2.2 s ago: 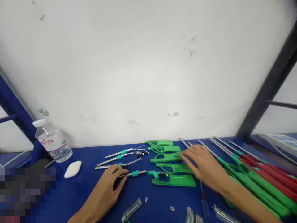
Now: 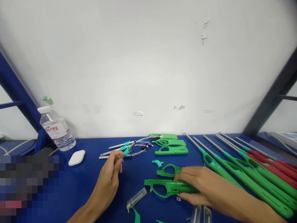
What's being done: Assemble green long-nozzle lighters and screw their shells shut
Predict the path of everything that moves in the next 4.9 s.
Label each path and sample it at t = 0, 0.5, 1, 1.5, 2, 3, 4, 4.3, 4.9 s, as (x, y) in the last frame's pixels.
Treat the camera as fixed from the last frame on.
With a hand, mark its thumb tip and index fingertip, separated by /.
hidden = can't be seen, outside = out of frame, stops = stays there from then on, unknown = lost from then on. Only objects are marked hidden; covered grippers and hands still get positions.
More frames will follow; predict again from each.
metal nozzle tube with igniter wires: (130, 147) (141, 162) (140, 162) (144, 171) (143, 172) (142, 177) stops
teal nozzle collar: (127, 151) (138, 164) (137, 162) (141, 171) (141, 172) (137, 179) stops
green lighter shell half: (173, 187) (168, 184) (168, 180) (172, 178) (172, 179) (167, 184) stops
green lighter shell half: (177, 171) (177, 161) stops
left hand: (120, 157)/(123, 159) (127, 165)/(132, 167) (127, 166)/(131, 167) (130, 170)/(135, 174) (128, 171)/(136, 172) (130, 178)/(144, 173) stops
right hand: (180, 193)/(177, 188) (175, 191)/(167, 177) (175, 185)/(169, 174) (174, 182)/(171, 173) (175, 182)/(171, 176) (172, 185)/(170, 181) (173, 185)/(171, 184) (174, 186)/(172, 187) (173, 185)/(171, 187)

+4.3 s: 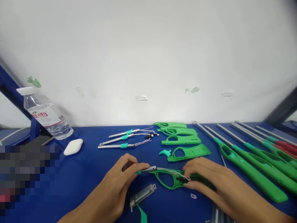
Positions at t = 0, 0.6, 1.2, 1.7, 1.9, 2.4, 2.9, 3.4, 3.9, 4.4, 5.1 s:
metal nozzle tube with igniter wires: (148, 169) (149, 169) (150, 172) (150, 174) (150, 174) (147, 175) (148, 176) (147, 176) (146, 175) (145, 175) (146, 180)
teal nozzle collar: (138, 172) (138, 172) (137, 172) (136, 172) (136, 172) (138, 175) (141, 178) (137, 177) hidden hidden hidden
green lighter shell half: (177, 178) (178, 178) (178, 178) (178, 179) (178, 179) (178, 181) (179, 183) (179, 183) (179, 183) (179, 183) (176, 191)
teal plastic trigger: (143, 216) (143, 216) (143, 216) (143, 216) (143, 216) (143, 216) (143, 216) (143, 216) (143, 216) (144, 219) (158, 196)
left hand: (131, 172)/(150, 166) (131, 170)/(148, 167) (126, 176)/(150, 171) (126, 177)/(152, 171) (128, 175)/(152, 171) (137, 174)/(150, 173) (136, 173)/(148, 176) (136, 175)/(147, 174) (133, 179)/(143, 182) (130, 205)/(147, 219) (141, 188)/(147, 197)
right hand: (187, 182)/(184, 182) (186, 181)/(183, 183) (188, 181)/(183, 181) (187, 181)/(181, 181) (187, 182)/(182, 182) (188, 180)/(183, 181) (190, 178)/(184, 178) (189, 180)/(184, 183) (188, 184)/(183, 184) (189, 184)/(185, 185) (183, 195)/(180, 196)

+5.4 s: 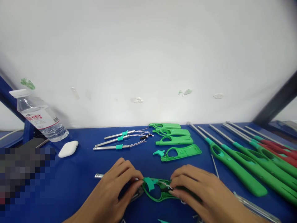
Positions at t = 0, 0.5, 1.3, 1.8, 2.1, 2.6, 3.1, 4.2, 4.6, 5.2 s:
metal nozzle tube with igniter wires: (139, 180) (138, 176) (132, 177) (108, 178) (106, 178) (106, 177) (109, 176) (134, 177) (136, 177) (137, 179)
teal plastic trigger: (150, 183) (156, 178) (158, 184) (159, 186) (160, 187) (160, 187) (160, 187) (161, 184) stops
left hand: (138, 177)/(143, 184) (143, 174)/(150, 178) (146, 179)/(153, 185) (147, 179)/(154, 185) (146, 180)/(154, 185) (146, 179)/(153, 186) (150, 178)/(156, 184) (144, 176)/(159, 178) (146, 176)/(160, 178) (140, 178)/(151, 176)
right hand: (174, 190)/(170, 192) (175, 181)/(173, 183) (172, 185)/(169, 188) (169, 187)/(171, 191) (169, 188)/(171, 193) (168, 190)/(171, 195) (168, 194)/(167, 192) (172, 190)/(169, 190) (173, 189)/(170, 190) (174, 186)/(174, 190)

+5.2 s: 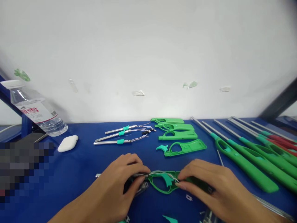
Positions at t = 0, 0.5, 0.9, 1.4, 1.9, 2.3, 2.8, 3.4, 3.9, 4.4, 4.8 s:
metal nozzle tube with igniter wires: (139, 175) (147, 172) (147, 172) (146, 173) (105, 173) (105, 172) (139, 171) (140, 171) (140, 172) (140, 172) (138, 174)
left hand: (143, 173)/(154, 172) (142, 169)/(156, 172) (142, 169)/(153, 175) (136, 172)/(158, 166) (135, 176)/(160, 170) (136, 174)/(159, 173) (140, 173)/(155, 175) (135, 176)/(163, 171) (136, 178)/(163, 170) (137, 178)/(163, 171) (154, 184)/(160, 179)
right hand: (179, 182)/(180, 186) (180, 178)/(179, 181) (180, 179)/(178, 182) (179, 180)/(174, 179) (180, 181)/(169, 178) (180, 180)/(181, 185) (181, 180)/(181, 185) (178, 182)/(182, 188) (185, 186)/(178, 193) (180, 182)/(179, 188) (177, 180)/(176, 185)

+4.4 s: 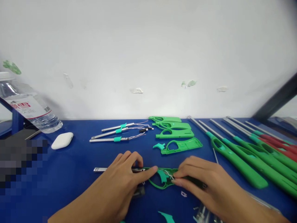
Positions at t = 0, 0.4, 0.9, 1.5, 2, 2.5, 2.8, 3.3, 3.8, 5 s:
metal nozzle tube with igniter wires: (136, 170) (135, 172) (104, 174) (105, 174) (105, 173) (106, 174) (106, 175) (105, 177) stops
green lighter shell half: (170, 178) (167, 181) (167, 182) stops
teal plastic trigger: (163, 176) (160, 178) (158, 179) (158, 179) (159, 180) (159, 180) (158, 181) (158, 181) (159, 182) (159, 183)
left hand: (133, 176)/(160, 169) (151, 182)/(157, 176) (152, 183)/(156, 179) (153, 183)/(158, 180) (153, 183)/(158, 181) (152, 184)/(158, 180) (151, 183)/(158, 181) (152, 185)/(158, 184) (152, 186)/(158, 184) (152, 188)/(157, 188)
right hand: (176, 179)/(175, 185) (174, 177)/(172, 182) (169, 179)/(174, 185) (166, 180)/(174, 182) (167, 182)/(174, 182) (167, 182)/(174, 187) (167, 183)/(173, 186) (168, 175)/(171, 186) (167, 175)/(172, 192) (171, 176)/(170, 186)

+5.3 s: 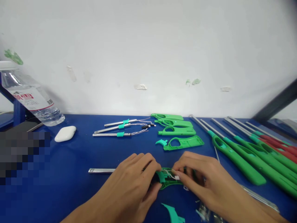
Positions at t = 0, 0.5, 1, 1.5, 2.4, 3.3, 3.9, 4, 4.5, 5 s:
metal nozzle tube with igniter wires: (110, 170) (110, 170) (106, 175) (138, 178) (103, 178) (102, 179) (101, 178) (102, 177) (104, 175) (105, 173)
teal plastic trigger: (162, 177) (162, 176) (162, 177) (156, 164) (162, 178) (161, 171) (162, 169) (167, 179) (164, 177) (160, 177)
left hand: (155, 181)/(161, 179) (155, 181)/(161, 178) (154, 183)/(162, 177) (149, 172)/(157, 161) (154, 182)/(164, 177) (153, 172)/(162, 166) (150, 168)/(163, 165) (154, 176)/(166, 176) (141, 179)/(164, 167) (144, 179)/(160, 169)
right hand: (174, 170)/(174, 181) (175, 170)/(174, 179) (175, 167)/(174, 176) (173, 178)/(174, 185) (173, 166)/(173, 171) (173, 168)/(175, 172) (174, 166)/(176, 171) (173, 166)/(176, 169) stops

